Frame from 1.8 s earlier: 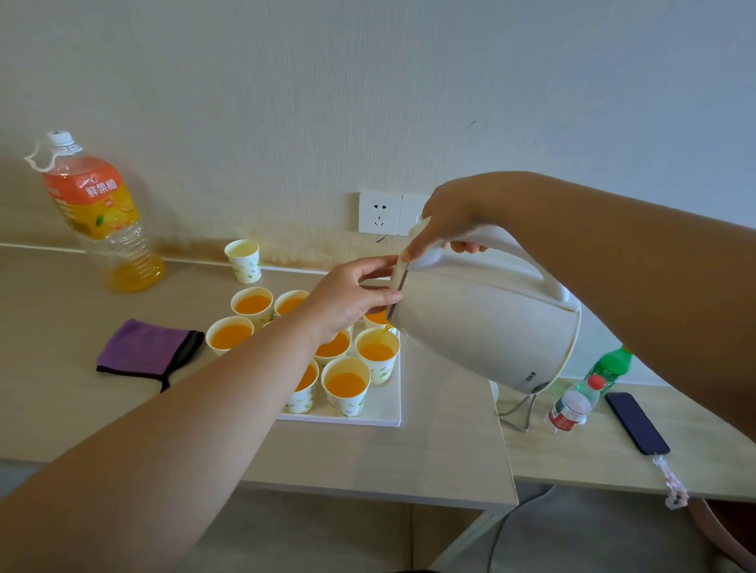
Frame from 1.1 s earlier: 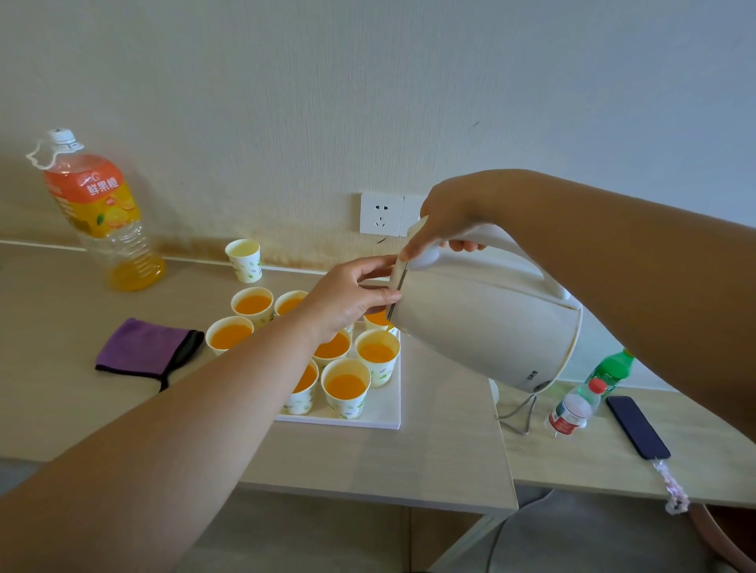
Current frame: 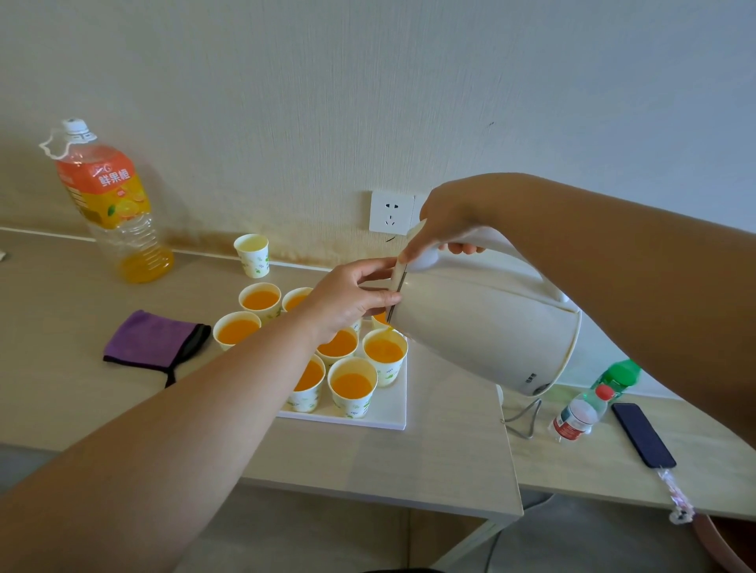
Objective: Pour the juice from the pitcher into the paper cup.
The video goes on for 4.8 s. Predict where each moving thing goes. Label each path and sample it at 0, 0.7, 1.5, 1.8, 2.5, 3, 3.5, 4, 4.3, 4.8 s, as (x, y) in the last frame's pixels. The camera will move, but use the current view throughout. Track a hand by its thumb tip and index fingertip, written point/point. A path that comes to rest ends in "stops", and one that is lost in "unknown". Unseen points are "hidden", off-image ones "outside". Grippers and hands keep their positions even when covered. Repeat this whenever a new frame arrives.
white electric kettle: (484, 317) (473, 336) (444, 399) (441, 392) (433, 386) (433, 374) (435, 368) (435, 365) stops
left hand: (402, 297)/(404, 257) (401, 306)/(402, 266) (355, 353)/(370, 306) (351, 348)/(363, 305) (343, 343)/(351, 306) (341, 337)/(348, 299) (342, 334)/(347, 298) (340, 331)/(348, 294) stops
right hand: (397, 260)/(435, 248) (409, 270)/(450, 272) (363, 303)/(402, 302) (347, 301)/(381, 279) (335, 300)/(369, 280) (330, 293)/(374, 286) (326, 286)/(375, 281) (326, 280)/(376, 278) stops

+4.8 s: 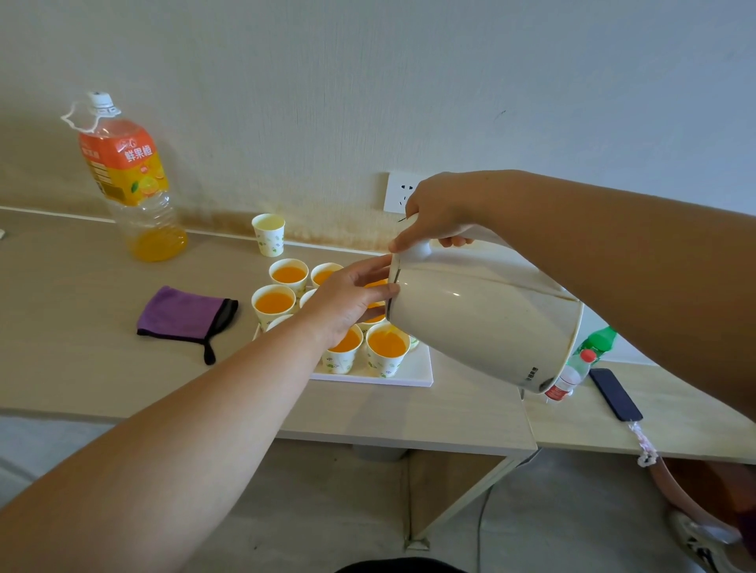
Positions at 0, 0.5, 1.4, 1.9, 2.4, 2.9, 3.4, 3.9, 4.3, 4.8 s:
white electric kettle: (484, 312) (480, 316) (425, 350) (309, 322) (172, 354) (138, 335) (214, 259) (235, 247) (242, 244) (242, 244)
left hand: (398, 288)/(397, 260) (397, 290)/(399, 260) (366, 272)/(371, 253) (290, 201)/(295, 243) (171, 306)/(188, 265) (165, 257)/(150, 251) (250, 182)/(237, 190) (291, 184)/(276, 187) (305, 190)/(295, 192) (312, 199)/(300, 197)
right hand: (387, 244)/(428, 240) (387, 245)/(429, 245) (412, 264)/(429, 274) (297, 213)/(308, 231) (140, 286)/(148, 278) (269, 236)/(257, 234) (284, 214)/(279, 212) (308, 222)/(311, 215) (316, 228)/(316, 223) (316, 234)/(313, 230)

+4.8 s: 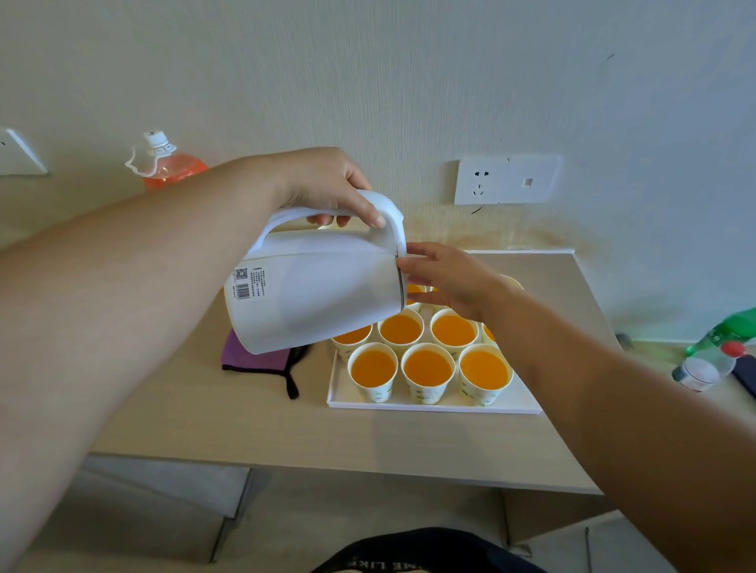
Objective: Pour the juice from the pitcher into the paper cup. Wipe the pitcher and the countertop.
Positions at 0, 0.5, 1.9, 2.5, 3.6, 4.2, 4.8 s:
white electric kettle: (314, 284) (316, 282) (279, 279) (135, 319) (118, 305) (138, 278) (116, 260)
purple cloth with black trim: (257, 359) (257, 359) (257, 359) (257, 359) (191, 284) (234, 286) (133, 234)
left hand: (387, 223)/(373, 223) (394, 227)/(377, 225) (274, 202)/(258, 209) (69, 270)/(69, 274) (48, 287)/(47, 310) (17, 235)/(31, 258) (5, 250)/(28, 274)
right hand: (392, 258)/(386, 250) (396, 261)/(387, 252) (345, 207)/(331, 194) (257, 297)/(250, 275) (204, 261)/(196, 244) (217, 244)/(215, 269) (155, 272)/(155, 229)

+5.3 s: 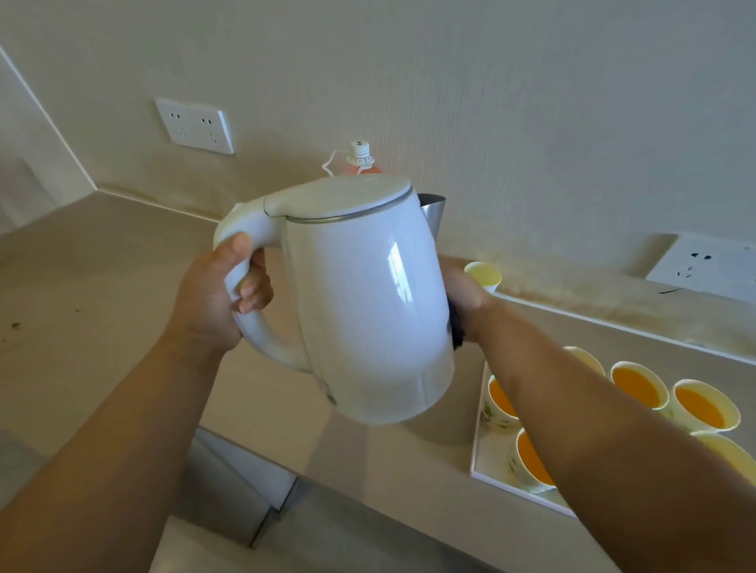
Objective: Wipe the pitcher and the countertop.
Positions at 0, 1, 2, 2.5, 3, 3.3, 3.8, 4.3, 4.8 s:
white electric kettle: (364, 298) (336, 288) (325, 286) (316, 288) (313, 297) (316, 303) (325, 301) (414, 264) (423, 268)
purple cloth with black trim: (456, 325) (404, 322) (401, 379) (422, 325) (415, 290) (407, 304) (390, 395) (397, 398) (397, 398)
left hand: (249, 238)/(258, 264) (270, 269)/(267, 279) (263, 269)/(267, 274) (262, 276)/(263, 286) (259, 288)/(262, 297) (262, 292)/(265, 301) (266, 281)/(264, 294) (387, 253)/(384, 246) (398, 267)/(390, 251)
right hand: (411, 262)/(399, 278) (407, 291)/(389, 289) (377, 408)/(383, 371) (390, 336)/(405, 316) (389, 300)/(398, 284) (386, 325)/(385, 303) (382, 408)/(367, 388) (455, 243)/(446, 251) (456, 256)/(450, 260)

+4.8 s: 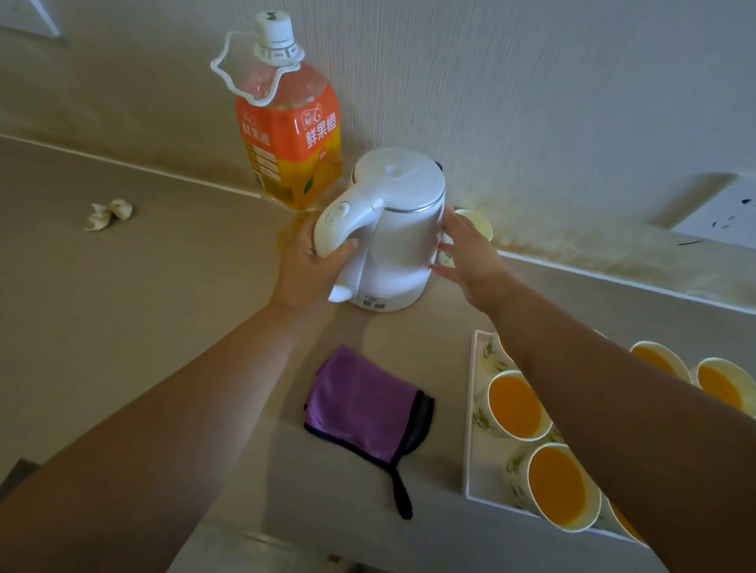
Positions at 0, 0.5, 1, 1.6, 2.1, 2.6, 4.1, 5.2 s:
white tray of juice-filled paper cups: (579, 431) (579, 431) (579, 431) (579, 431) (579, 431) (596, 425) (590, 423) (606, 320)
left hand: (358, 239)/(345, 210) (353, 231)/(315, 215) (345, 287)/(314, 266) (458, 456)/(450, 439) (477, 459)/(442, 434) (465, 431)/(452, 439) (458, 429)/(456, 443) (495, 325)/(487, 326)
right hand: (438, 211)/(429, 213) (440, 206)/(448, 202) (448, 231)/(444, 224) (551, 563)/(539, 551) outside (723, 488)/(731, 509) (728, 478)/(715, 489) (730, 372)/(712, 381)

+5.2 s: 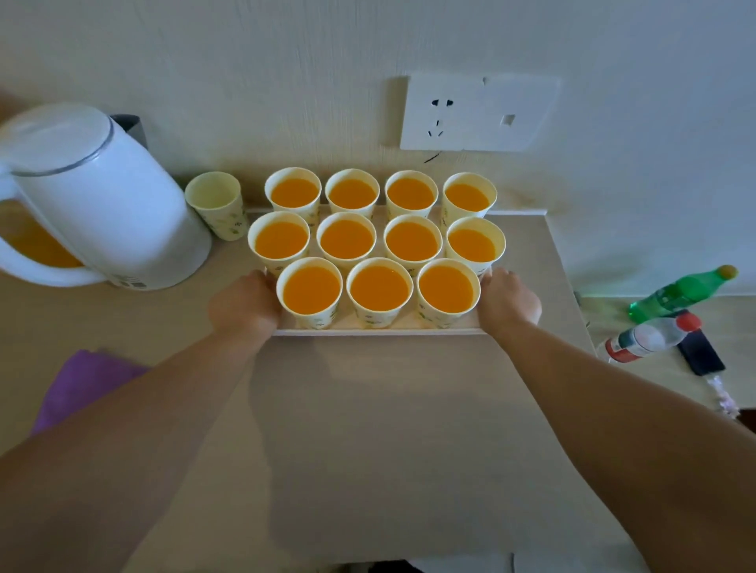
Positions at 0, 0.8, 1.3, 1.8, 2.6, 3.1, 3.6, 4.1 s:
purple cloth with black trim: (85, 384) (85, 384) (85, 384) (98, 411) (176, 348) (389, 377) (503, 392) (449, 456)
left hand: (271, 287)/(269, 290) (273, 287)/(274, 293) (265, 300)/(263, 300) (48, 456)/(48, 436) (85, 441)/(78, 420) (293, 437)/(281, 415) (378, 427)/(361, 408) (356, 450)/(342, 429)
right hand: (498, 274)/(494, 287) (493, 274)/(490, 288) (483, 308)/(498, 293) (114, 448)/(105, 397) (127, 387)/(133, 340) (352, 399)/(369, 356) (466, 404)/(486, 362) (422, 496)/(433, 437)

